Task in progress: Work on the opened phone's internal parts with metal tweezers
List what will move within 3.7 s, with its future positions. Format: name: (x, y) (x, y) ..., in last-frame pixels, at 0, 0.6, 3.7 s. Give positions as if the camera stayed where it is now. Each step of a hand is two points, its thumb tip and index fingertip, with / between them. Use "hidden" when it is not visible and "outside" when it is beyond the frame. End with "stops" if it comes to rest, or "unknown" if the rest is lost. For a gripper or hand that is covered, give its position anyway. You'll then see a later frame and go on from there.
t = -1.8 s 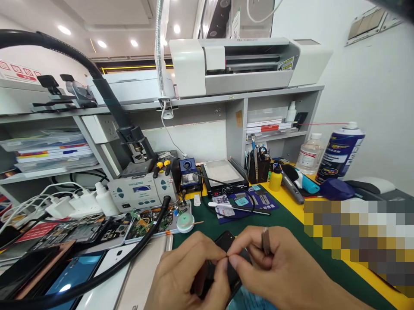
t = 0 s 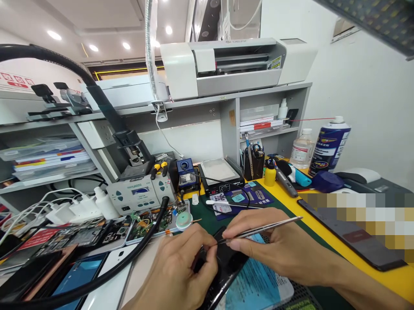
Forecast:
opened phone with light blue frame: (223, 269) (224, 268) (225, 243)
metal tweezers: (260, 229) (260, 228) (249, 202)
left hand: (211, 247)/(217, 253) (211, 248)/(218, 254) (213, 221)/(232, 214)
right hand: (231, 240)/(224, 241) (231, 240)/(225, 242) (233, 200)/(225, 203)

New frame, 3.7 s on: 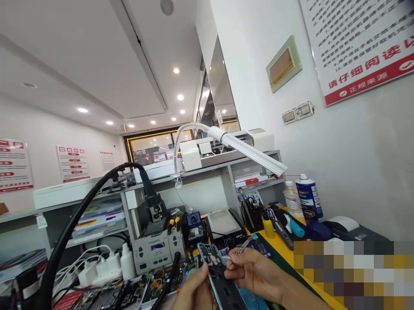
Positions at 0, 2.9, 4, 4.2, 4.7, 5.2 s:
opened phone with light blue frame: (220, 280) (216, 306) outside stops
metal tweezers: (241, 251) hidden (256, 305) (257, 307) (253, 301) (258, 309)
left hand: (210, 260)/(226, 260) (190, 296)/(204, 286) (192, 301)/(205, 289) (193, 300)/(205, 288) (193, 299)/(206, 290) (196, 307)/(203, 291)

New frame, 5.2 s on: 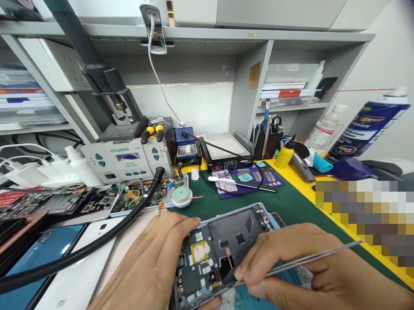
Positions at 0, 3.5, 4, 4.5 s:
metal tweezers: (298, 263) (287, 252) (287, 245) (288, 248)
right hand: (260, 291)/(252, 272) (251, 269)/(245, 283) (253, 272)/(251, 276) (253, 275)/(250, 281)

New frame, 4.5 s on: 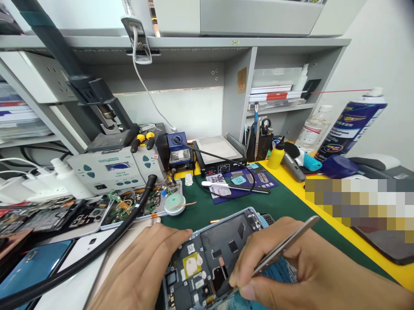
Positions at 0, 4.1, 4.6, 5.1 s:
opened phone with light blue frame: (211, 260) (212, 260) (212, 260) (213, 251)
metal tweezers: (277, 252) (234, 282) (237, 280) (241, 269)
right hand: (243, 283)/(240, 290) (229, 286)/(222, 228) (227, 280)/(221, 229) (237, 270)/(230, 215)

